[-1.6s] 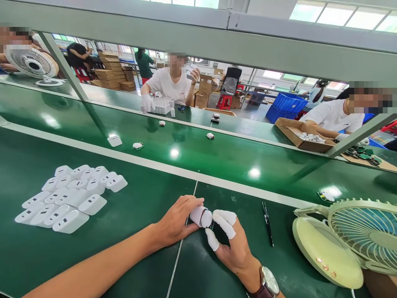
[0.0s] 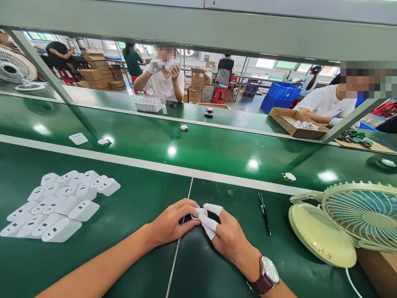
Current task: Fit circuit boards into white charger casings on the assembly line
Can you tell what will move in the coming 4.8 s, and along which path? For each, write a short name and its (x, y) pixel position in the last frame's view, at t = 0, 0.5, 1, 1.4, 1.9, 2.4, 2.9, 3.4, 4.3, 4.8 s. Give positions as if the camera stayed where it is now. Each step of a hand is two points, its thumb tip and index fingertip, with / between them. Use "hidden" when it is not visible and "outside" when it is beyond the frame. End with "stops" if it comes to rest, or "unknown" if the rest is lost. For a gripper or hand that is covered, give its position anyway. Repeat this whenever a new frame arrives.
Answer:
white charger casing: (198, 214) (198, 215) (201, 212) (200, 212) (200, 214) (200, 215) (198, 212) (198, 212) (191, 190) (201, 215)
black tweezers: (264, 214) (264, 214) (262, 200) (215, 211) (214, 214) (214, 219) (233, 198) (238, 197) (284, 233) (284, 233)
left hand: (197, 221)/(197, 218) (198, 221)/(199, 222) (197, 220)/(199, 211) (196, 219)/(199, 202) (197, 221)/(200, 203) (197, 222)/(200, 205) (196, 218)/(201, 211) (198, 220)/(207, 213) (199, 191)/(193, 189) (213, 218)/(211, 218)
right hand: (208, 221)/(197, 212) (208, 222)/(198, 214) (257, 205)/(257, 202) (227, 214)/(215, 204) (222, 218)/(215, 216) (222, 222)/(215, 224) (240, 206)/(234, 200) (238, 203)/(234, 202) (208, 218)/(206, 216) (210, 227)/(215, 207)

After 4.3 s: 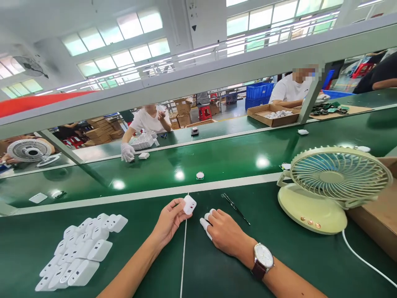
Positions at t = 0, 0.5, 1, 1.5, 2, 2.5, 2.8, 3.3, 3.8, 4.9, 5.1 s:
white charger casing: (189, 204) (201, 225) (203, 228) (161, 180) (146, 184) stops
white charger casing: (119, 223) (119, 223) (119, 223) (119, 223) (119, 223) (119, 223) (123, 223) (154, 207) (191, 216) (190, 225) (191, 225)
circuit board with white cap: (200, 175) (200, 175) (200, 175) (200, 175) (170, 178) (202, 226) (204, 224) (204, 221) (205, 219) (195, 222) (195, 222)
left hand: (187, 202)/(185, 202) (199, 220)/(203, 223) (199, 221)/(202, 229) (168, 181)/(164, 176) (176, 179)/(175, 174) (190, 235)/(193, 212) (126, 223)/(131, 211) (149, 211)/(152, 199) (192, 220)/(193, 206) (193, 229)/(189, 205) (194, 229)/(190, 206)
right hand: (206, 226)/(204, 224) (202, 230)/(199, 210) (201, 233)/(197, 214) (203, 230)/(198, 213) (229, 202)/(227, 195) (212, 224)/(200, 219) (211, 229)/(201, 215) (215, 226)/(200, 220) (213, 224)/(205, 217) (205, 225)/(193, 208) (205, 225)/(193, 207)

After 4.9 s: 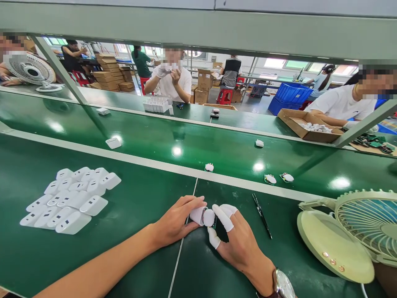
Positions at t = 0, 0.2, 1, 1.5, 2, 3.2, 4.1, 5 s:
white charger casing: (197, 215) (198, 216) (202, 218) (203, 218) (203, 218) (173, 154) stops
white charger casing: (110, 180) (110, 180) (110, 180) (110, 180) (110, 180) (110, 180) hidden (198, 200)
circuit board with white cap: (270, 179) (270, 179) (270, 179) (270, 179) (270, 179) (215, 167) (218, 220) (218, 220)
left hand: (200, 220)/(205, 197) (200, 221)/(205, 198) (200, 227)/(208, 202) (201, 225)/(201, 217) (202, 226)/(207, 220) (212, 165)/(216, 157) (145, 182)/(146, 172) (198, 206)/(200, 196)
right hand: (217, 223)/(213, 204) (216, 223)/(213, 202) (213, 224)/(207, 210) (212, 225)/(202, 216) (211, 224)/(202, 212) (209, 221)/(203, 212) (214, 220)/(212, 207) (210, 219)/(213, 210)

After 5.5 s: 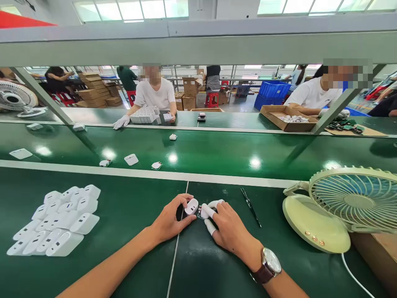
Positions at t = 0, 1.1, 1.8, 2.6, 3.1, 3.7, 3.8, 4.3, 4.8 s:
white charger casing: (192, 207) (185, 212) (184, 216) (185, 219) (187, 216) (188, 225) (186, 223) (183, 205) (177, 167)
circuit board with white cap: (203, 212) (193, 212) (183, 217) (181, 220) (182, 216) (185, 227) hidden hidden hidden
left hand: (191, 214)/(185, 210) (190, 219)/(190, 199) (190, 221)/(194, 202) (192, 226)/(196, 208) (191, 226)/(196, 228) (194, 226)/(192, 228) (193, 219)/(190, 219) (183, 197)/(187, 200) (182, 168)/(177, 169)
right hand: (208, 219)/(202, 207) (210, 214)/(205, 203) (204, 220)/(195, 211) (203, 225)/(189, 219) (202, 225)/(191, 219) (208, 216)/(200, 204) (207, 217)/(200, 202) (206, 217)/(198, 206) (207, 217)/(198, 205)

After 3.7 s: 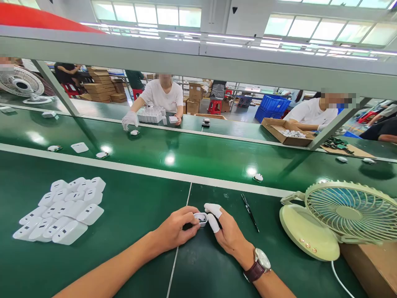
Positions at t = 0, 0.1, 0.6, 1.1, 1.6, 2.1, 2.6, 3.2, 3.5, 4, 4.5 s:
white charger casing: (200, 219) (199, 217) (201, 201) (195, 168) (114, 150) stops
white charger casing: (90, 214) (90, 214) (90, 214) (90, 214) (90, 214) (121, 205) (195, 209) (197, 215) (186, 204) (191, 214) (191, 214)
circuit board with white cap: (258, 177) (258, 177) (258, 177) (258, 177) (258, 177) (258, 177) (258, 177) (258, 177) (187, 179) (201, 215) (205, 213)
left hand: (198, 223)/(197, 225) (198, 216)/(194, 216) (189, 195)/(192, 198) (188, 168)/(183, 168) (152, 183)/(155, 177) (118, 209)/(126, 194) (196, 219)/(202, 202) (200, 232)/(201, 209) (191, 212)/(189, 200) (194, 223)/(204, 201) (195, 221)/(204, 202)
right hand: (212, 214)/(205, 202) (211, 215)/(206, 201) (211, 216)/(204, 205) (211, 216)/(204, 204) (210, 218)/(203, 205) (209, 219)/(202, 206) (214, 212)/(208, 202) (202, 172)/(205, 165) (200, 185)/(197, 177) (210, 226)/(201, 212) (208, 225)/(204, 205)

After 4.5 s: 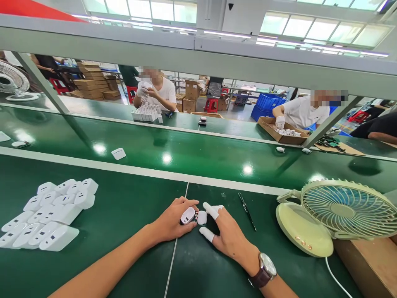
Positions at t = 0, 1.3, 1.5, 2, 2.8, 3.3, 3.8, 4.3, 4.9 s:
black tweezers: (247, 211) (247, 211) (247, 211) (247, 211) (247, 211) (247, 211) (247, 211) (247, 211) (241, 199)
white charger casing: (187, 216) (193, 221) (193, 222) (195, 221) (194, 219) (195, 223) (198, 227) (199, 223) (197, 218)
circuit board with white cap: (202, 218) (201, 225) (200, 225) (206, 224) (209, 223) (203, 226) (198, 230) (195, 223) (194, 215)
left hand: (192, 223)/(201, 203) (191, 225)/(200, 201) (190, 226)/(202, 202) (191, 225)/(202, 203) (191, 223)/(201, 201) (192, 228)/(202, 205) (195, 238)/(204, 211) (194, 229)/(198, 227) (193, 226)/(196, 214)
right hand: (205, 227)/(201, 207) (208, 229)/(206, 210) (209, 229)/(204, 209) (209, 229)/(201, 215) (210, 227)/(208, 208) (205, 233)/(204, 210) (201, 237)/(196, 225) (206, 230)/(196, 222) (241, 205)/(239, 204)

